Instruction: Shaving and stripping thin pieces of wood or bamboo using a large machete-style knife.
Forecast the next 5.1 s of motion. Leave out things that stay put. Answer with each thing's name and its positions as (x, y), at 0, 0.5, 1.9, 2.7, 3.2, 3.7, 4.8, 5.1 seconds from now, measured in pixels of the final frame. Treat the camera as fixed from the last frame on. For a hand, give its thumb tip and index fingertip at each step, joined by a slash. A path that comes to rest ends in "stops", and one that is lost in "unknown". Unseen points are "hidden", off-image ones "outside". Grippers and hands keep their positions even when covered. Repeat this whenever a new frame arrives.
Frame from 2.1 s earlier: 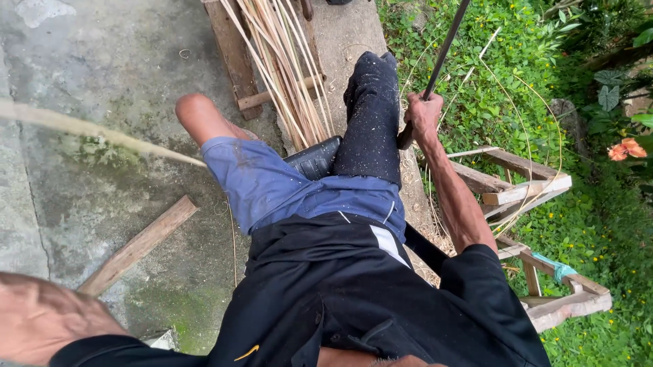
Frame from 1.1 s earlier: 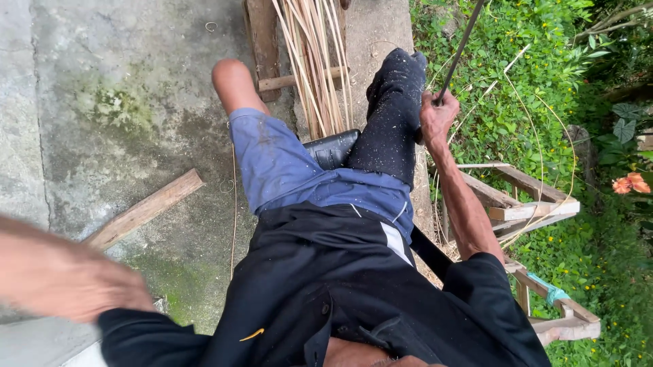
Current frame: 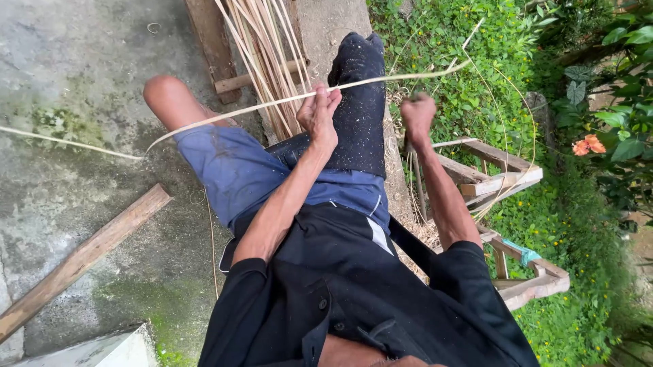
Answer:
machete with wooden handle: (415, 96) (347, 81) (345, 68) (355, 71) (353, 72) (356, 72) (347, 73) (347, 74)
long thin bamboo strip: (311, 94) (262, 103) (357, 83) (339, 106) (356, 97) (365, 93) (348, 128) (347, 133)
left hand: (320, 89)/(324, 85) (268, 110)/(270, 112) (358, 86)/(361, 93) (334, 109)/(332, 119) (357, 98)/(358, 108) (366, 91)/(368, 101) (346, 131)/(348, 138) (345, 136)/(344, 144)
right hand: (406, 103)/(404, 101) (380, 105)/(385, 101) (381, 92)/(383, 86) (389, 95)/(394, 91) (391, 95)/(395, 88) (390, 88)/(396, 81) (385, 84)/(388, 83) (386, 82)/(389, 83)

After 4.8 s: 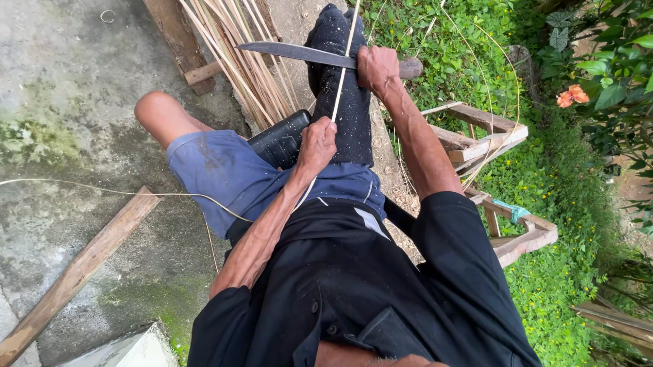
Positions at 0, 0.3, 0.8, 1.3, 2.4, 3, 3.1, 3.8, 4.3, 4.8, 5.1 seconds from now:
machete with wooden handle: (326, 58) (326, 59) (332, 54) (329, 56) (326, 58) (328, 57) (325, 54) (324, 62) (324, 48) (329, 70) (332, 71)
long thin bamboo strip: (333, 120) (332, 127) (329, 148) (304, 199) (324, 117) (338, 89) (337, 87) (337, 92) (329, 124) (331, 97) (340, 94)
left hand: (331, 124)/(334, 131) (331, 130)/(330, 138) (328, 151)/(328, 157) (302, 202)/(303, 207) (332, 81)/(341, 90) (335, 93)/(342, 95) (333, 92)/(340, 96) (334, 97)/(342, 103) (328, 133)/(335, 142) (326, 101)/(331, 106) (337, 97)/(341, 101)
right hand: (367, 67)/(370, 66) (368, 65)/(371, 65) (371, 64)/(375, 66) (370, 62)/(372, 65) (366, 71)/(369, 65) (365, 63)/(368, 59) (364, 66)/(367, 60) (362, 71)/(366, 65) (359, 76)/(364, 66) (367, 81)/(372, 68) (369, 80)/(373, 69)

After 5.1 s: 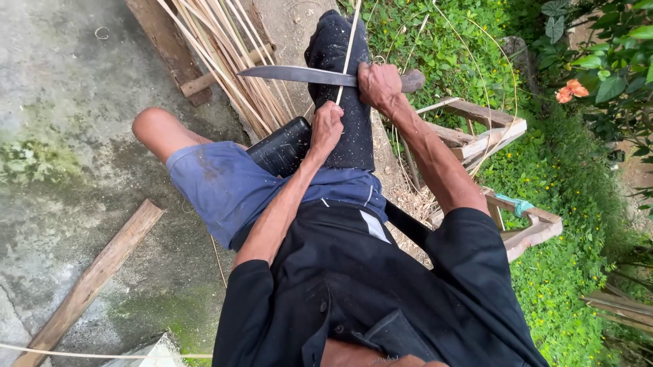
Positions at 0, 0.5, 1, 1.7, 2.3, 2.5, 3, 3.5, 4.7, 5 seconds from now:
machete with wooden handle: (329, 77) (327, 82) (323, 74) (321, 73) (322, 66) (322, 67) (324, 76) stops
long thin bamboo strip: (338, 102) (339, 102) (332, 119) (323, 154) (300, 200) (309, 171) (312, 153) (314, 162) (309, 193) (309, 209)
left hand: (335, 105)/(340, 109) (337, 108)/(341, 113) (332, 121)/(339, 131) (319, 158)/(326, 166) (318, 153)/(323, 157) (326, 113)/(333, 120) (335, 92)/(332, 102) (337, 95)/(331, 107) (330, 126)/(325, 141) (329, 140)/(324, 152)
right hand: (367, 85)/(371, 74) (365, 80)/(370, 83) (362, 88)/(367, 82) (361, 84)/(363, 82) (363, 83)/(367, 78) (362, 83)/(367, 79) (361, 88)/(366, 84) (363, 87)/(368, 78) (357, 90)/(362, 82) (357, 90)/(361, 83)

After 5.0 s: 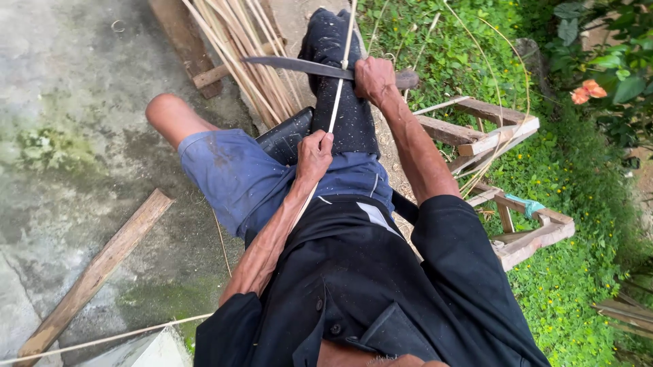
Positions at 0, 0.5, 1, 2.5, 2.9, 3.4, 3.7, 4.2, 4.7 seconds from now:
machete with wooden handle: (326, 70) (335, 58) (332, 79) (325, 73) (325, 76) (320, 68) (325, 50) (393, 18) (418, 19)
long thin bamboo strip: (309, 199) (318, 162) (304, 160) (312, 176) (306, 193) (310, 166) (290, 191) (306, 179) (309, 187)
left hand: (330, 130)/(326, 143) (317, 163)/(315, 171) (325, 114)/(331, 115) (336, 108)/(332, 116) (328, 130)/(326, 136) (308, 170)/(309, 175) (288, 204)/(290, 206) (305, 185)/(302, 191) (307, 193)/(307, 195)
right hand: (360, 85)/(363, 78) (370, 81)/(375, 74) (371, 85)/(373, 79) (364, 89)/(367, 77) (362, 85)/(365, 79) (362, 81)/(365, 80) (364, 83)/(366, 74) (366, 43)/(361, 45) (377, 51)/(365, 46)

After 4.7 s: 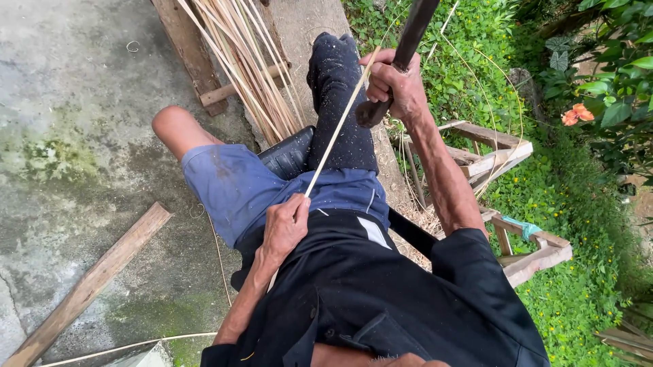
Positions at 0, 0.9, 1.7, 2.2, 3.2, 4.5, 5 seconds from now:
machete with wooden handle: (411, 39) (420, 40) (473, 36) (440, 39) (453, 32) (461, 17) (342, 82)
long thin bamboo strip: (308, 193) (318, 197) (317, 188) (334, 135) (339, 156) (339, 155) (315, 166)
left hand: (306, 200)/(306, 202) (318, 205)/(316, 204) (314, 196)/(311, 195) (332, 143)/(328, 155) (337, 164)/(333, 169) (339, 162)/(339, 165) (343, 108)/(341, 115)
right hand: (374, 67)/(363, 62) (384, 60)/(381, 64) (447, 27)/(442, 29) (400, 50)/(392, 52) (415, 40)/(405, 42) (434, 5)/(429, 12) (376, 96)/(380, 95)

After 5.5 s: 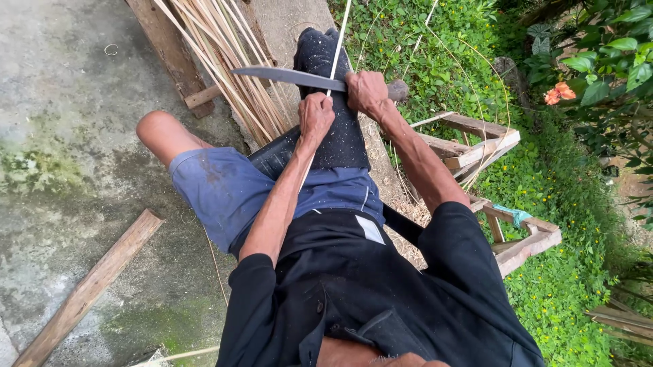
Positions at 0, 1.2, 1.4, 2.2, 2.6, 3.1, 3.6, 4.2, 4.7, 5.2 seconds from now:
long thin bamboo strip: (308, 168) (325, 106) (325, 113) (305, 167) (311, 165) (304, 194) (313, 152) (304, 183) (290, 219) (251, 246)
left hand: (329, 97)/(325, 108) (325, 111)/(323, 115) (324, 118)/(324, 125) (321, 105)/(326, 112) (326, 95)/(327, 103) (318, 129)/(318, 135) (311, 158)/(313, 161) (303, 188)/(302, 195) (288, 227)/(287, 229) (251, 261)/(255, 258)

